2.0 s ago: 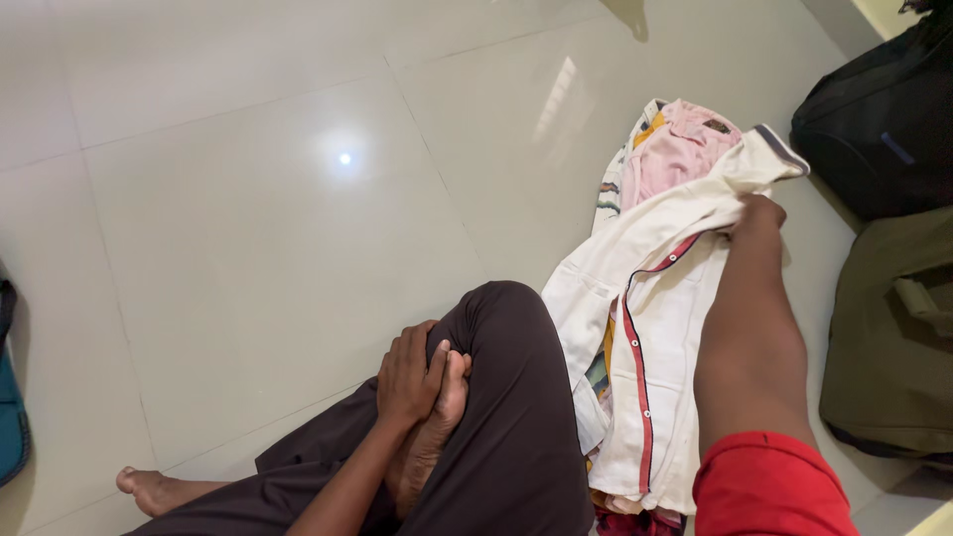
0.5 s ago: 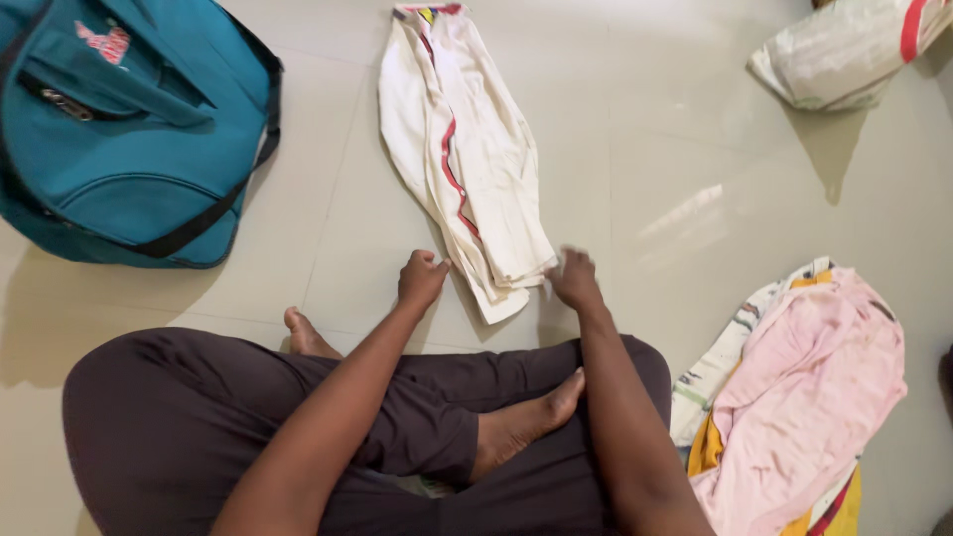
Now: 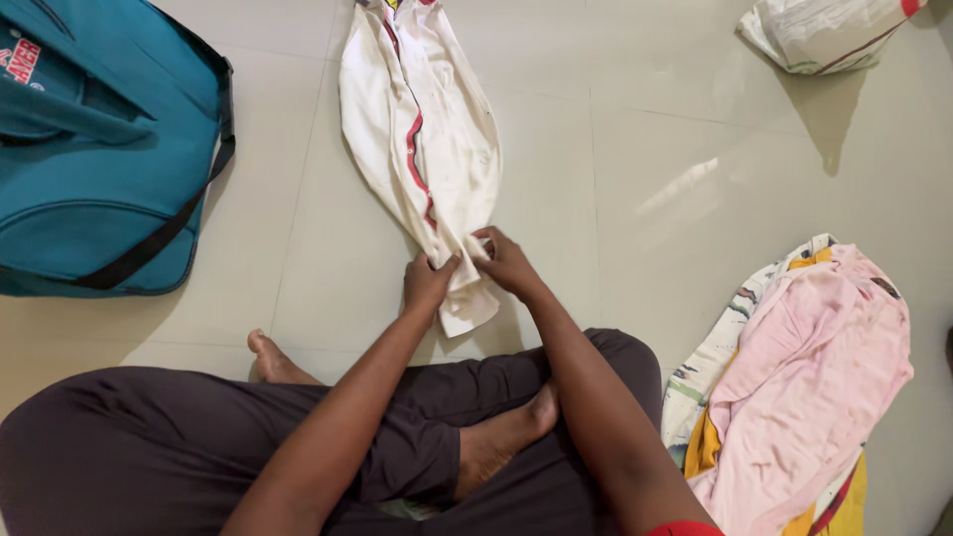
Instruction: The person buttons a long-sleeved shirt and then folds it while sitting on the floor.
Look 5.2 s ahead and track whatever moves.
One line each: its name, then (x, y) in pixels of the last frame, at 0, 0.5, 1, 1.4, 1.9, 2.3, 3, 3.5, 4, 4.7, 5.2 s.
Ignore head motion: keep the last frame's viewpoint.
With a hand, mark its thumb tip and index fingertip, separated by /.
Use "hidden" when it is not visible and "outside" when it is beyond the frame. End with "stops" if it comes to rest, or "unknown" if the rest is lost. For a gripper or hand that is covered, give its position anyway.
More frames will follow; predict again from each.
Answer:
white long-sleeved shirt with red trim: (426, 146) (433, 152) (430, 153) (421, 154) (422, 158) (432, 158) (442, 148) (439, 167) (437, 164) (431, 185) (427, 195)
left hand: (459, 259)/(443, 268) (442, 247)/(440, 241) (420, 247)/(426, 239) (405, 242)/(394, 226) (401, 214)/(427, 220) (432, 253)/(424, 224) (231, 195)/(237, 182) (407, 234)/(395, 228) (400, 204)/(425, 207) (326, 214)/(302, 206) (363, 183)/(347, 156)
right hand: (477, 259)/(485, 236) (482, 232)/(493, 229) (515, 221)/(510, 223) (602, 197)/(619, 187) (456, 259)/(450, 226) (438, 251)/(453, 237) (494, 236)/(499, 229) (480, 237)/(488, 244) (466, 246)/(466, 248) (539, 266)/(534, 274) (568, 208)/(576, 187)

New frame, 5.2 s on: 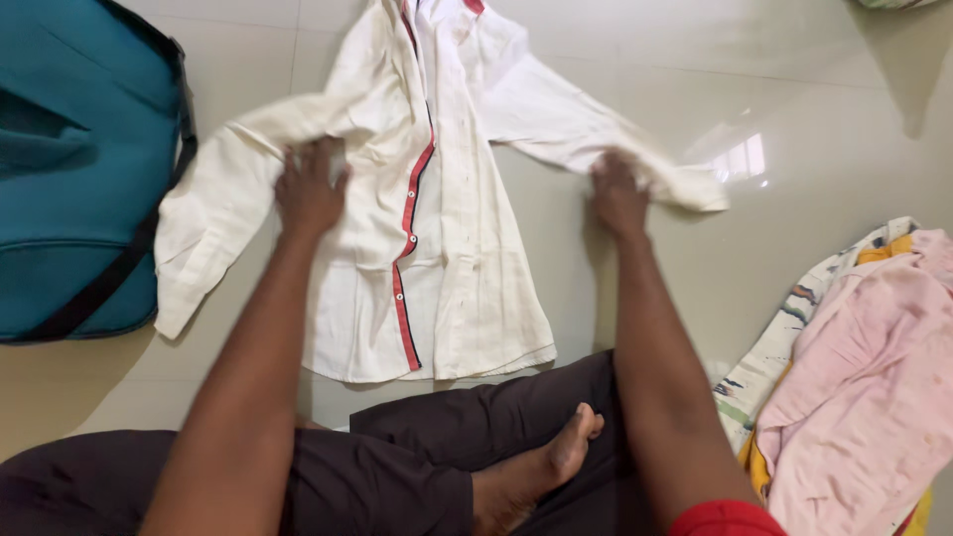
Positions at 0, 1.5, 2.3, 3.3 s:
white long-sleeved shirt with red trim: (424, 179) (442, 173) (445, 181) (474, 186)
left hand: (347, 171)/(327, 139) (501, 283)/(476, 263) (451, 280)/(442, 270) (438, 41)/(428, 23)
right hand: (592, 184)/(602, 158) (547, 269)/(570, 261) (533, 270)/(549, 263) (482, 339)/(466, 307)

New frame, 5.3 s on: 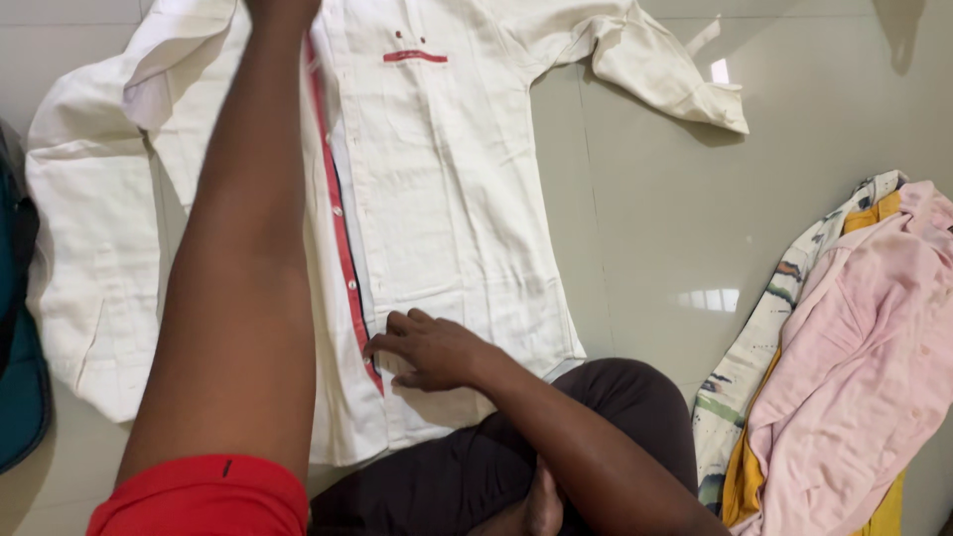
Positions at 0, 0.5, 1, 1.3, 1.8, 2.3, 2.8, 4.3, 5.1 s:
white long-sleeved shirt with red trim: (380, 208) (361, 186) (307, 229) (308, 230) (310, 222) (325, 224) (325, 223) (328, 226) (316, 234)
right hand: (401, 388)/(369, 354) (409, 338)/(400, 312) (441, 316)/(448, 277) (409, 364)/(413, 347) (423, 322)/(427, 308) (394, 346)/(391, 336) (374, 413)/(358, 402) (388, 408)/(386, 401) (380, 402)/(393, 396)

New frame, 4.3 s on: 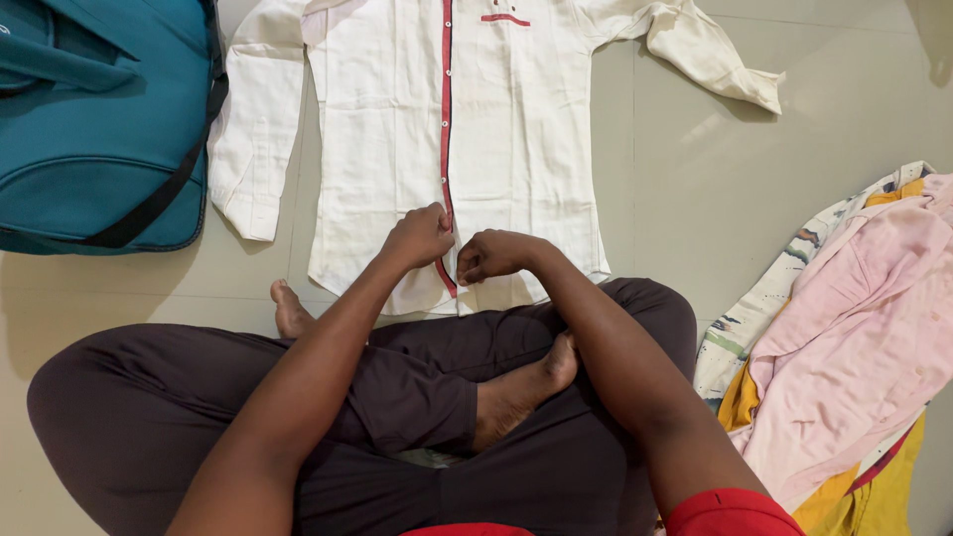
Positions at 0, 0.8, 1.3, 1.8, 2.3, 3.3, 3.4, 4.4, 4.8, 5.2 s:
white long-sleeved shirt with red trim: (453, 131) (452, 122) (451, 118) (457, 123) (461, 127) (451, 130) (449, 128) (462, 133) (476, 133) (457, 131)
left hand: (448, 238)/(441, 229) (445, 286)/(452, 258) (442, 285)/(452, 268) (447, 299)/(461, 286) (369, 265)/(350, 226) (408, 206)/(392, 166) (410, 200)/(390, 159) (481, 86)/(460, 81) (500, 60)/(494, 61) outside
right hand: (467, 281)/(465, 280) (471, 257)/(478, 260) (523, 221)/(537, 234) (490, 281)/(475, 274) (587, 200)/(594, 192) (533, 163)/(545, 141) (526, 164)/(545, 133) (484, 253)/(494, 245) (474, 257)/(486, 244) (474, 258)/(486, 247)

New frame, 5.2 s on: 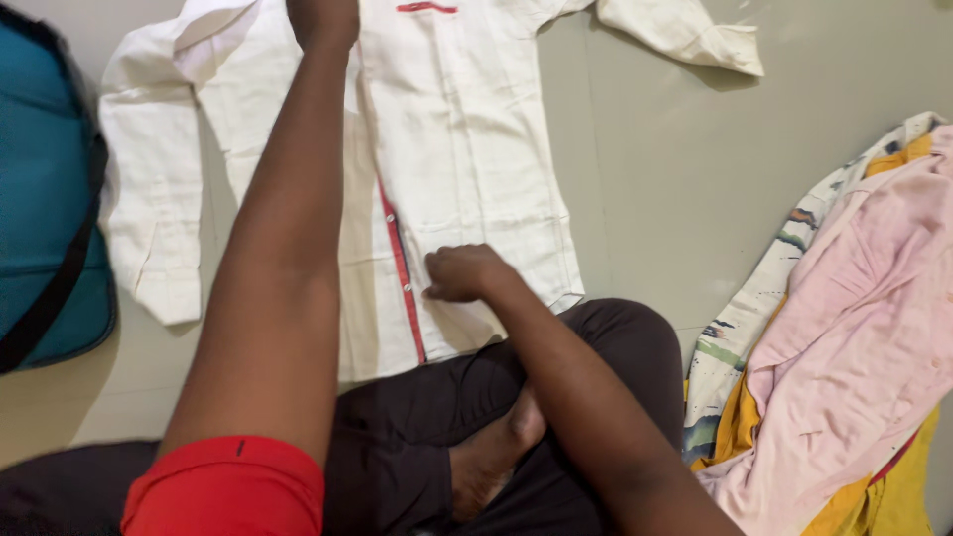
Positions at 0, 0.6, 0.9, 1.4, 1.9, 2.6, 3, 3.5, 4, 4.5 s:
white long-sleeved shirt with red trim: (387, 149) (373, 144) (377, 138) (377, 144) (377, 146) (367, 148) stops
left hand: outside (412, 293)/(393, 269) (406, 290)/(388, 265) (402, 271)/(399, 263) (401, 274)/(398, 268) (403, 272)/(396, 275) (405, 270)/(398, 272) (400, 264)/(396, 267) (400, 262)/(393, 267) (395, 261)/(396, 257)
right hand: (426, 294)/(439, 276) (467, 254)/(475, 246) (437, 272)/(444, 264) (413, 256)/(424, 241) (419, 263)/(430, 236) (430, 254)/(423, 233) (421, 259)/(421, 254) (401, 266)/(408, 270) (412, 273)/(408, 268) (409, 275)/(408, 241)

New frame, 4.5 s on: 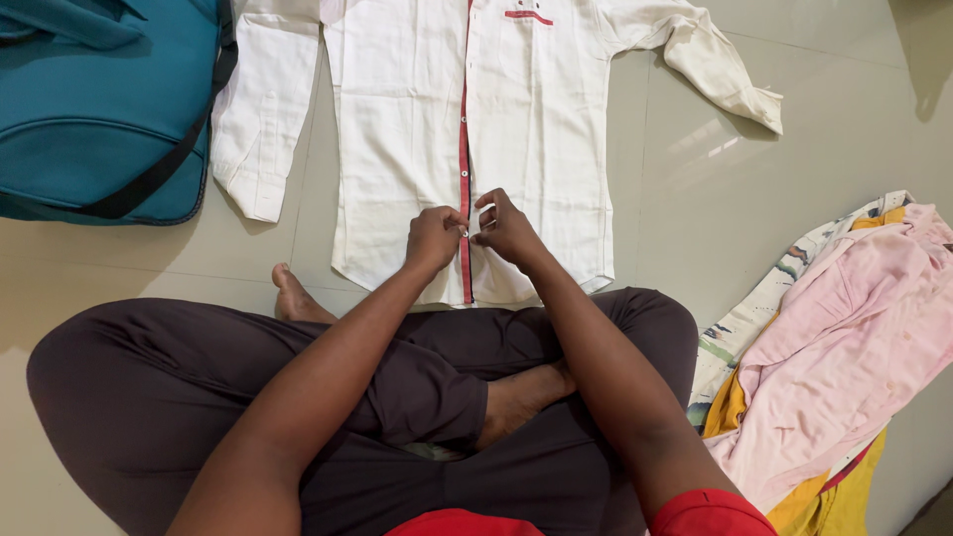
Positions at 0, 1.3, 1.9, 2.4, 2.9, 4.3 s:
right hand: (475, 240)/(480, 210) (470, 231)/(475, 233) stops

